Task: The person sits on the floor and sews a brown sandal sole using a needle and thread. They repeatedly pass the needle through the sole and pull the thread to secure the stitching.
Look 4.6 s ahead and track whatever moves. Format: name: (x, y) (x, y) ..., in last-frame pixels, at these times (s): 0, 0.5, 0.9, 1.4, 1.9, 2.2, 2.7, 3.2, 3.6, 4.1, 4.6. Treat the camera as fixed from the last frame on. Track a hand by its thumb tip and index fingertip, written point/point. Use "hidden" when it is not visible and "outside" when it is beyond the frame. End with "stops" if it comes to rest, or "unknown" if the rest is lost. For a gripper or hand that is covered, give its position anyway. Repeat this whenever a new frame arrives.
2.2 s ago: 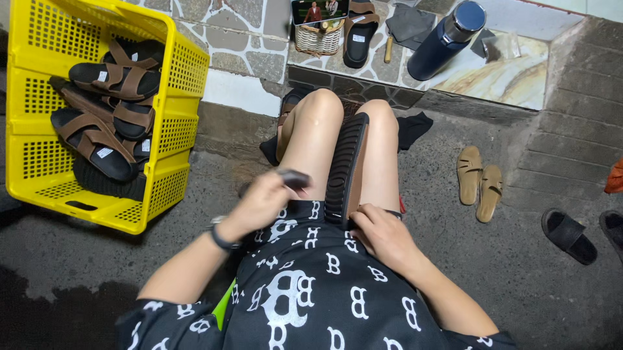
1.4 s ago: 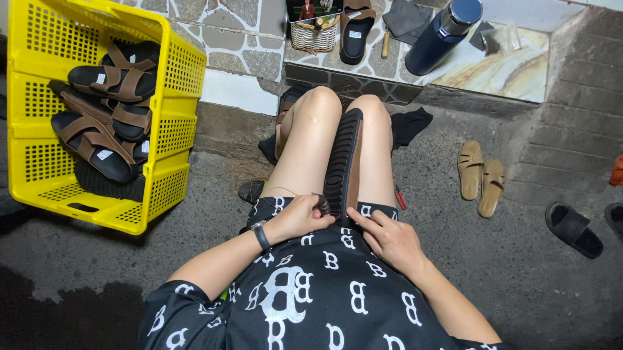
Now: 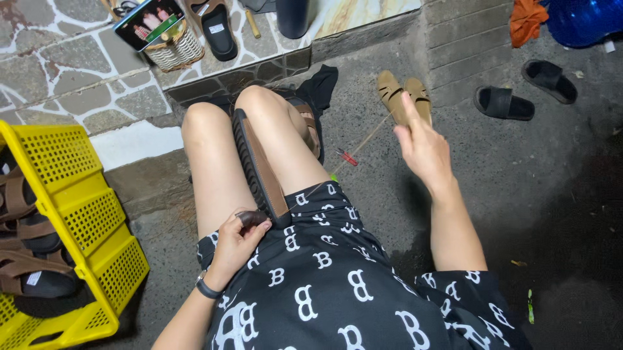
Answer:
brown sandal with black ridged sole: (260, 167) (249, 167) (250, 165) (253, 163) (258, 164) (258, 168) (258, 172) (249, 169) (248, 172) (235, 177) (253, 169)
wooden-handled sewing awl needle: hidden (289, 211) (288, 210) (292, 213) (284, 216) (279, 218) (269, 221) (302, 212) (318, 218) (312, 228) (308, 230)
brown thread: (346, 161) (259, 227) (259, 228) (262, 227) (271, 222) (276, 220) (275, 220) (285, 222) (295, 224) (300, 216) (306, 208)
left hand: (269, 224)/(268, 219) (280, 228)/(248, 187) (280, 232)/(250, 187) (283, 231)/(257, 190) (273, 227)/(259, 228) (272, 217)/(272, 206) (273, 229)/(263, 206) (285, 221)/(283, 204) (288, 231)/(285, 226) (285, 236)/(275, 230) (281, 233)/(255, 215)
right hand: (400, 126)/(399, 95) (300, 222)/(287, 213) (294, 221)/(279, 213) (300, 220)/(287, 212) (293, 220)/(293, 211) (290, 221)/(287, 208) (289, 227)/(279, 217) (330, 217)/(302, 214) (310, 228)/(305, 223) (304, 237)/(303, 234) (425, 140)/(429, 152)

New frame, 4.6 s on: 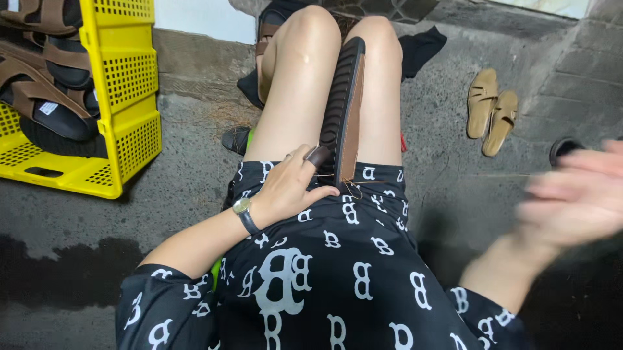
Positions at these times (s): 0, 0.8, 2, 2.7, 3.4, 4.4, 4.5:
wooden-handled sewing awl needle: (369, 204) (359, 203) (364, 193) (367, 180) (332, 173) stops
brown thread: (375, 180) (341, 189) (323, 176) (269, 150) (261, 151) (255, 151) (264, 153)
left hand: (339, 192)/(320, 160) (320, 173)/(309, 184) (331, 187)/(308, 171) (336, 192)/(334, 140) (332, 186)/(337, 147) (325, 184)/(313, 155) (336, 193)/(316, 181)
right hand: (548, 178)/(539, 192) (353, 200)/(348, 201) (351, 191)/(346, 184) (362, 191)/(350, 176) (350, 187)/(351, 173) stops

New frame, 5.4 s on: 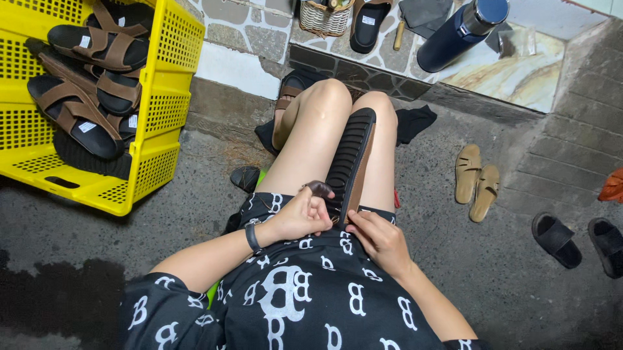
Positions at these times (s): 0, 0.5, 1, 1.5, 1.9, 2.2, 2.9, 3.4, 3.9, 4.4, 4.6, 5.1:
wooden-handled sewing awl needle: hidden hidden (357, 223) (359, 222) (361, 221) (358, 215) (363, 221) (359, 211) (366, 212) (347, 210) (350, 212) (338, 205)
brown thread: (335, 220) (334, 211) (342, 216) (414, 204) (349, 222) (340, 215) (321, 200) (289, 174) (286, 176) (283, 178) (282, 180) (336, 213)
left hand: (330, 225)/(333, 194) (335, 216)/(338, 200) (344, 225)/(332, 225) (340, 229)/(337, 199) (331, 215)/(313, 222) (307, 162)/(327, 166) (326, 214)/(314, 195) (338, 219)/(340, 179) (338, 219)/(339, 183) (340, 220)/(340, 184) (337, 216)/(325, 207) (332, 219)/(333, 195)
right hand: (348, 228)/(346, 215) (362, 231)/(352, 217) (363, 233)/(357, 225) (508, 206)/(505, 201) (356, 213)/(353, 199) (352, 206)/(346, 195) (352, 218)/(348, 212) (359, 221)/(350, 207) (364, 221)/(351, 208) (345, 219)/(347, 212) (351, 221)/(354, 215) (346, 218)/(347, 204)

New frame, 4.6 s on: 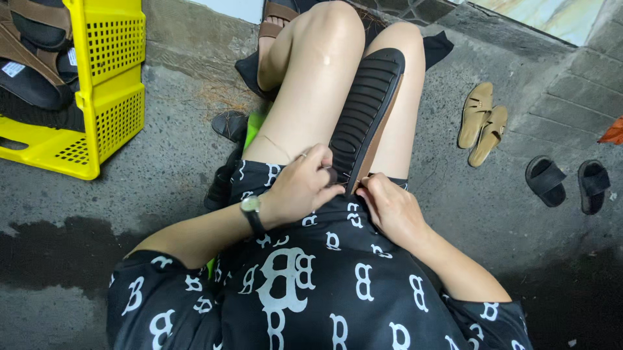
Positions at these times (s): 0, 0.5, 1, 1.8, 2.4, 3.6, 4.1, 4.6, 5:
wooden-handled sewing awl needle: (358, 182) (346, 178) (384, 187) (377, 185) (372, 185) (379, 190) (380, 184) (382, 188) (340, 174)
brown thread: (277, 148) (341, 182) (369, 183) (439, 171) (351, 190) (333, 172) (282, 137) (279, 140) (276, 140)
left hand: (345, 191)/(330, 180) (337, 189)/(338, 161) (356, 189)/(352, 174) (354, 212)/(349, 177) (348, 192)/(320, 180) (332, 177)/(318, 158) (343, 189)/(348, 145) (348, 191)/(352, 155) (346, 189)/(349, 153)
right hand: (359, 193)/(363, 185) (355, 192)/(357, 177) (411, 205)/(390, 188) (499, 165)/(498, 154) (364, 175)/(362, 160) (368, 189)/(364, 182) (374, 193)/(364, 178) (377, 197)/(362, 181) (356, 190)/(357, 177)

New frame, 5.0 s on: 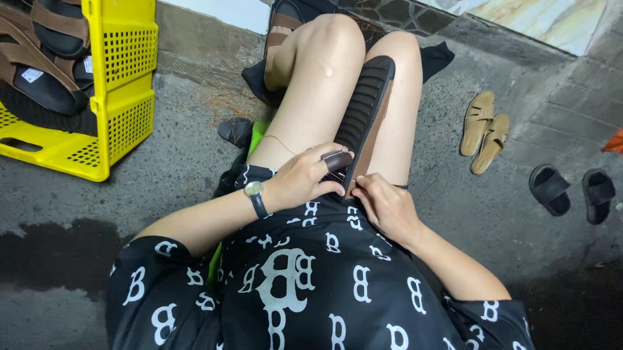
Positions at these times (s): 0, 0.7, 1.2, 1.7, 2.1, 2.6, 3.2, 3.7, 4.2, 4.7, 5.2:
brown sandal with black ridged sole: (365, 123) (364, 130) (365, 125) (363, 132) (362, 136) (366, 131) (361, 130) (361, 127) (361, 127) (366, 123) (368, 120)
wooden-handled sewing awl needle: (342, 177) (346, 178) (378, 184) (370, 193) (373, 190) (377, 186) (383, 181) (387, 193) (370, 178) (381, 183) (345, 172)
brown thread: (279, 143) (342, 177) (348, 184) (356, 193) (392, 181) (366, 193) (315, 167) (275, 147) (302, 143) (292, 130) (286, 133)
left hand: (347, 191)/(350, 156) (337, 183)/(341, 159) (359, 191)/(352, 181) (351, 199)/(334, 202) (354, 207)/(335, 205) (351, 196)/(347, 162) (317, 134)/(337, 151) (339, 187)/(319, 173) (285, 116)/(274, 111) (349, 188)/(355, 146) (352, 188)/(354, 151)
right hand: (357, 193)/(358, 180) (360, 192)/(365, 179) (387, 202)/(371, 184) (376, 204)/(365, 193) (457, 175)/(454, 175) (371, 204)/(377, 173) (368, 173)/(362, 163) (370, 189)/(364, 185) (376, 193)/(372, 175) (377, 192)/(364, 176) (361, 188)/(362, 175)

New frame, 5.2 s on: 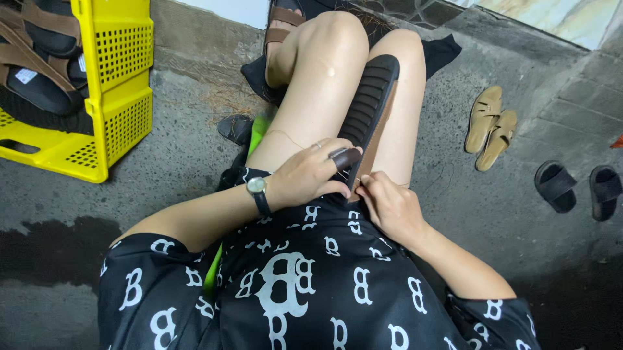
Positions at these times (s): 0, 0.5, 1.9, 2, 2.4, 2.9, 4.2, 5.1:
brown sandal with black ridged sole: (369, 122) (370, 128) (367, 137) (365, 134) (366, 130) (369, 127) (363, 134) (363, 130)
wooden-handled sewing awl needle: (346, 175) hidden (353, 177) (353, 178) (384, 190) (379, 194) (389, 177) (390, 192)
brown thread: (284, 136) hidden (345, 169) (349, 171) (346, 179) (360, 191) hidden (335, 171)
left hand: (352, 192)/(355, 155) (346, 177)/(349, 169) (340, 176)/(336, 146) (343, 174)/(340, 143) (348, 185)/(347, 161) (361, 195)/(348, 195) (344, 167)/(335, 188) (345, 185)/(326, 168)
right hand: (361, 191)/(363, 178) (367, 189)/(374, 176) (365, 196)/(364, 181) (364, 194)/(362, 179) (377, 195)/(367, 179) (384, 211)/(373, 201) (365, 168)/(363, 153) (367, 185)/(363, 182)

